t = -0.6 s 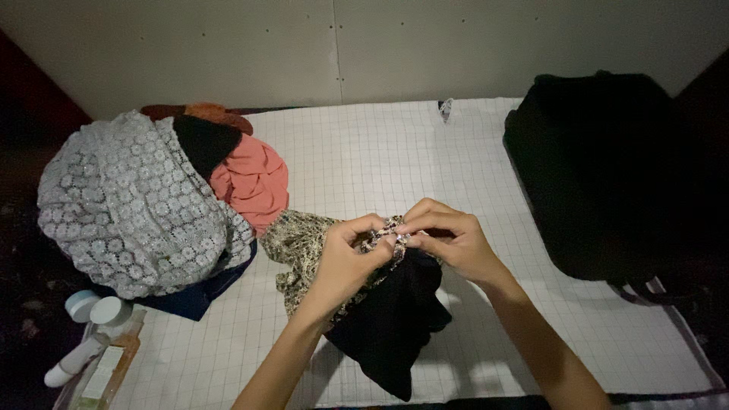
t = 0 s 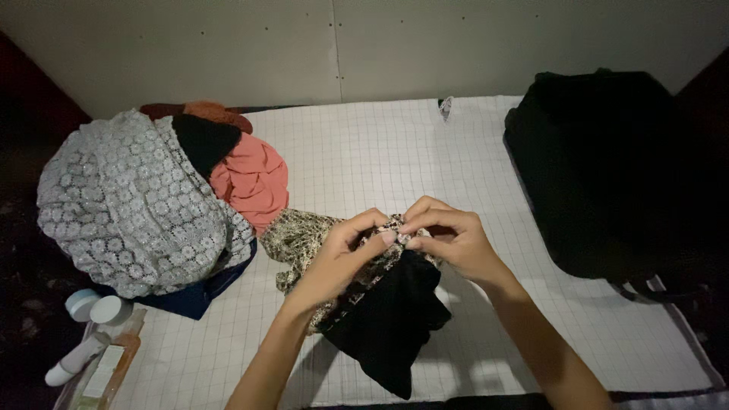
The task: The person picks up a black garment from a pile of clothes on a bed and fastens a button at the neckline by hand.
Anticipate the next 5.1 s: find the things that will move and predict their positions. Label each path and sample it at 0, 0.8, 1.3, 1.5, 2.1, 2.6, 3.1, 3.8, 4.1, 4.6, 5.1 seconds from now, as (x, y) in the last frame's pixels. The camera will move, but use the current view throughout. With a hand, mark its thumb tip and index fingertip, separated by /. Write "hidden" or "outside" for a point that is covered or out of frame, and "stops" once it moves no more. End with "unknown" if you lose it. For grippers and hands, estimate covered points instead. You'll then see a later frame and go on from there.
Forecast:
black and beige patterned garment with buttons: (370, 296) (370, 297) (370, 296) (370, 297) (371, 296) (374, 292) (379, 289) (385, 277) (388, 263) (391, 241) (387, 257)
left hand: (392, 236)/(391, 245) (391, 232)/(384, 230) (386, 227)/(380, 231) (388, 235)/(383, 240) (407, 270)/(401, 200) (396, 246)/(386, 211) (395, 233)/(370, 216) (385, 217)/(376, 210) (387, 191)/(375, 182) (412, 177)/(389, 165) (395, 182)/(393, 180)
right hand: (408, 245)/(401, 234) (391, 252)/(393, 251) (397, 252)/(395, 253) (398, 254)/(393, 255) (405, 229)/(403, 235) (415, 212)/(406, 230) (424, 199)/(415, 216) (438, 182)/(426, 196) (442, 147)/(428, 158) (464, 83)/(439, 90) (442, 141)/(434, 142)

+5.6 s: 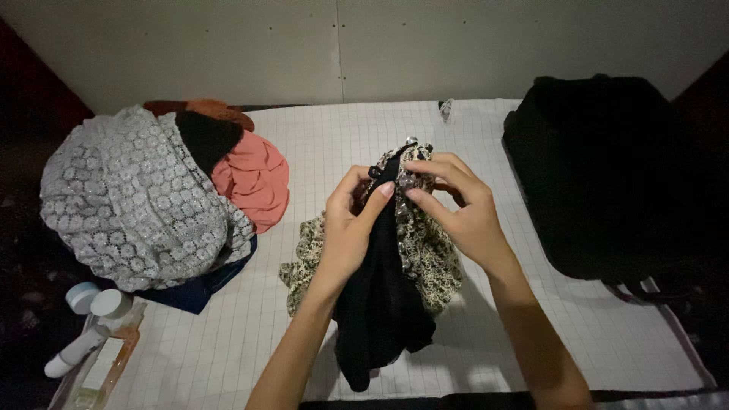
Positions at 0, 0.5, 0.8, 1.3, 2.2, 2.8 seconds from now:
black and beige patterned garment with buttons: (384, 268) (383, 273) (383, 280) (381, 286) stops
left hand: (390, 186)/(389, 183) (394, 197)/(392, 193) (398, 209)/(391, 195) (377, 199)/(377, 195) (387, 203)/(386, 196) (388, 206)/(389, 198)
right hand: (410, 198)/(407, 167) (405, 199)/(409, 179) (409, 200)/(410, 183) (412, 200)/(411, 182) (402, 218)/(402, 202) (403, 216)/(403, 203)

